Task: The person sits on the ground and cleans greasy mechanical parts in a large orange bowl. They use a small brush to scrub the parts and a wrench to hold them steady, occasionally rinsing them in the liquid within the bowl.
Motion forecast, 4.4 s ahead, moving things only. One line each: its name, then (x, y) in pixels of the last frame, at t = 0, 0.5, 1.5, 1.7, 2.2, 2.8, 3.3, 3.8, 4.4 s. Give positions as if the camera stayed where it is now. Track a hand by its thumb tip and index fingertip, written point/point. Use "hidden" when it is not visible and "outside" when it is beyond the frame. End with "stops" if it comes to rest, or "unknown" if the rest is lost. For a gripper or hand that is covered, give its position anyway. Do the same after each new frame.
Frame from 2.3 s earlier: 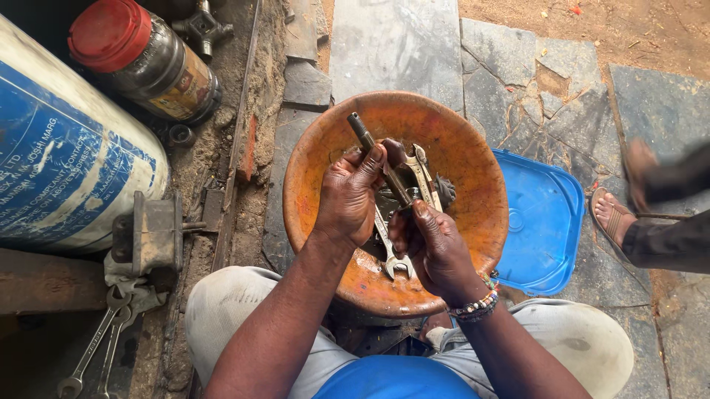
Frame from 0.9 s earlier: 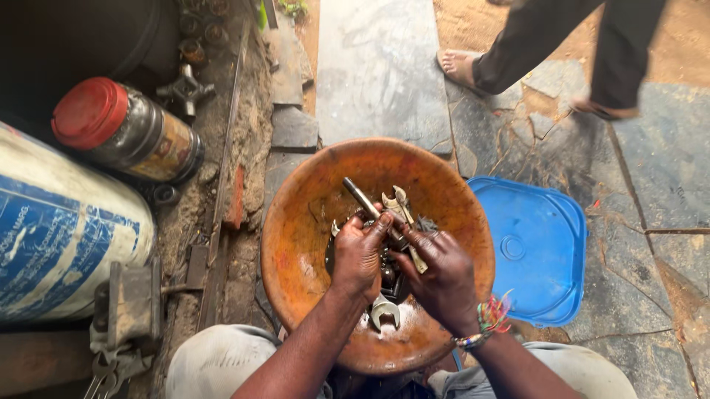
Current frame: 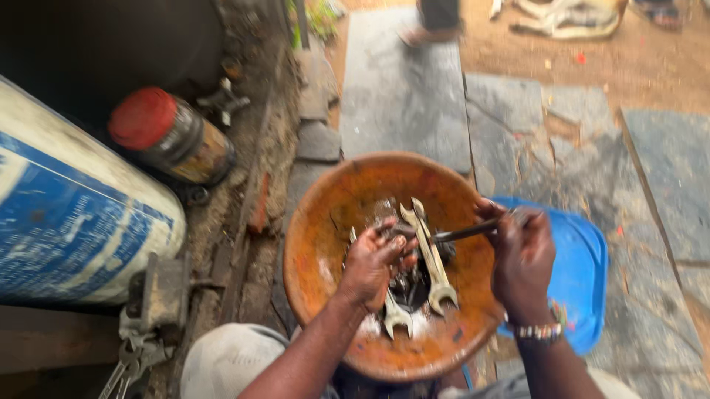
long steel bolt: (472, 231) (413, 242) (409, 251) (409, 249) (410, 246) (408, 248) (406, 245) (408, 237) (430, 226)
left hand: (399, 240)/(394, 222) (392, 240)/(395, 219) (398, 256)/(405, 225) (399, 252)/(409, 220) (399, 257)/(408, 222) (399, 251)/(408, 220) (395, 253)/(404, 220) (394, 250)/(402, 218) (381, 239)/(390, 216)
right hand: (504, 222)/(506, 220) (415, 254)/(415, 243) (410, 256)/(416, 252) (410, 254)/(417, 251) (411, 250)/(418, 248) (410, 253)/(413, 242) (411, 252)/(418, 251) (409, 246)/(414, 246) (432, 238)/(431, 226)

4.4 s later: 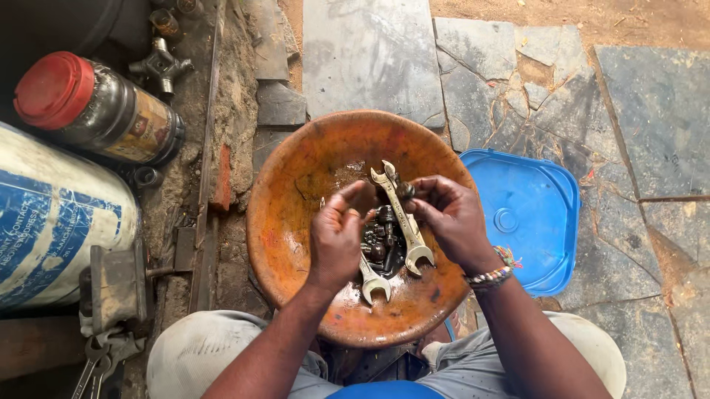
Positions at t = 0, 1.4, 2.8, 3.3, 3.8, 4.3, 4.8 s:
long steel bolt: (408, 193) (393, 215) (381, 234) (385, 226) (384, 221) stops
small folded piece of sandpaper: (367, 199) (380, 221) (367, 219) (370, 203) (369, 201) (372, 222) (362, 196)
left hand: (357, 210)/(365, 184) (377, 219)/(381, 205) (382, 218)/(385, 213) (381, 211)/(381, 203) (378, 207)/(382, 201) (385, 221)/(382, 207) (378, 200)/(380, 202)
right hand: (411, 205)/(409, 192) (392, 231)/(392, 217) (379, 228)/(367, 214) (382, 224)/(375, 220) (384, 226)/(382, 222) (379, 224)/(371, 216) (382, 228)/(378, 220)

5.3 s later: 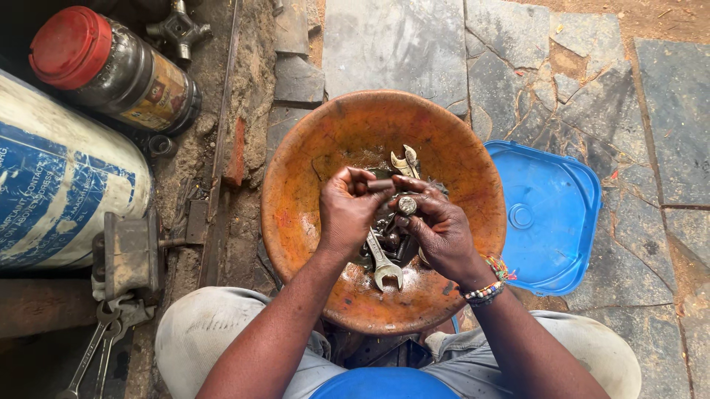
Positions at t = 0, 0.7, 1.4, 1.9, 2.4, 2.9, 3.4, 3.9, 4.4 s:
long steel bolt: (407, 207) (394, 209) (363, 202) (360, 209) (367, 210) (384, 191) (385, 191) (385, 192) (382, 203)
small folded piece of sandpaper: (379, 185) (404, 176) hidden hidden (402, 192) (408, 183) (404, 184) (408, 185) (412, 186)
left hand: (388, 188)/(376, 180) (403, 194)/(404, 194) (349, 173)/(364, 164) (342, 177)/(360, 167) (353, 180)/(373, 177) (383, 191)/(388, 177) (387, 194)/(392, 174) (388, 195)/(391, 175) (383, 195)/(393, 181)
right hand: (401, 221)/(391, 209) (415, 189)/(416, 179) (382, 222)/(388, 208) (377, 209)/(382, 209) (386, 194)/(390, 193) (412, 189)/(407, 176) (408, 183)/(404, 175) (403, 196)/(397, 183) (415, 185)/(412, 177)

